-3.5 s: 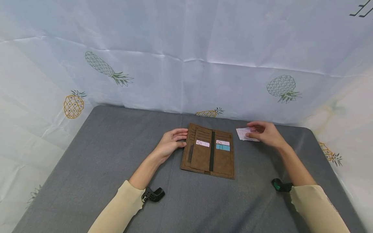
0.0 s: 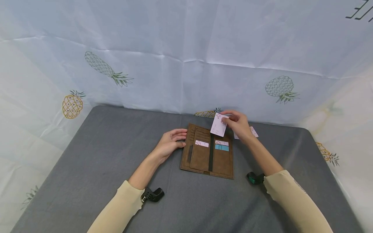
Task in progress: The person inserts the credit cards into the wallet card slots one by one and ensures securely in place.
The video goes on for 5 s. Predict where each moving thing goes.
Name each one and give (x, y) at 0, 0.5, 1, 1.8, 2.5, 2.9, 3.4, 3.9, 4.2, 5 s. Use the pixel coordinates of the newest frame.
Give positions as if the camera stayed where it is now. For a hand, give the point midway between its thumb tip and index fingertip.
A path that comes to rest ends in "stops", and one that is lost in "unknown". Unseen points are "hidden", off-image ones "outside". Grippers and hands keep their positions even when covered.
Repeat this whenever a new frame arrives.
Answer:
pink patterned card: (219, 125) (212, 126) (206, 129) (203, 130) (204, 131) (204, 133) (203, 135) (202, 137) stops
right hand: (222, 116) (215, 118) (208, 120) (205, 122) (206, 124) (206, 127) (205, 134) (204, 137) stops

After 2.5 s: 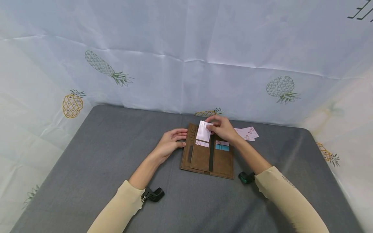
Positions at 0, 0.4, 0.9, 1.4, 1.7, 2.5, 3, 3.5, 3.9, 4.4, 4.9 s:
pink patterned card: (204, 131) (204, 133) (203, 135) (202, 137) stops
right hand: (206, 124) (206, 127) (205, 134) (204, 137) (204, 138) (203, 139) (213, 133) (225, 130) (237, 130) (245, 133) (247, 135)

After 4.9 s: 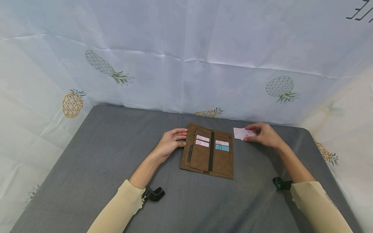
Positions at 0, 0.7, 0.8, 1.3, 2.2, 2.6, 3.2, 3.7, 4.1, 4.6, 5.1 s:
pink patterned card: (244, 134) (244, 134) (244, 134) (245, 133) (246, 128) (240, 124) (226, 119) (215, 123) (210, 125) (206, 126) (205, 126)
right hand: (246, 135) (247, 134) (246, 134) (244, 135) (245, 125) (241, 123) (231, 115) (217, 117) (211, 119) (207, 120) (206, 119)

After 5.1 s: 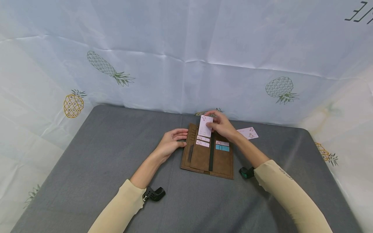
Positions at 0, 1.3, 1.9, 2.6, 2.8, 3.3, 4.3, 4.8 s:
pink patterned card: (205, 126) (203, 125) (204, 127) (204, 128) (205, 128) (204, 132) stops
right hand: (206, 120) (201, 119) (204, 122) (207, 125) (207, 125) (205, 132) (206, 135) (207, 131)

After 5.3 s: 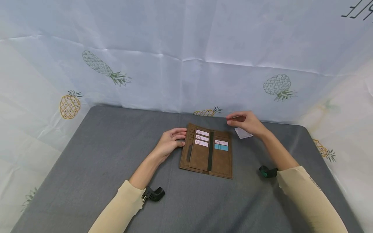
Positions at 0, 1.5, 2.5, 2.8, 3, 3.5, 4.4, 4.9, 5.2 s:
pink patterned card: (244, 133) (245, 133) (242, 128) (240, 126) (237, 125) (231, 126) (223, 129) stops
right hand: (229, 121) (250, 131) (250, 123) (247, 121) (244, 120) (234, 119) (225, 123) (225, 126) (227, 127)

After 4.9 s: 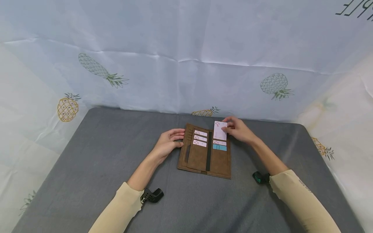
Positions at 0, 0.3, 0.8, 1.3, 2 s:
right hand: (223, 125) (224, 127) (223, 134) (223, 136) (223, 138)

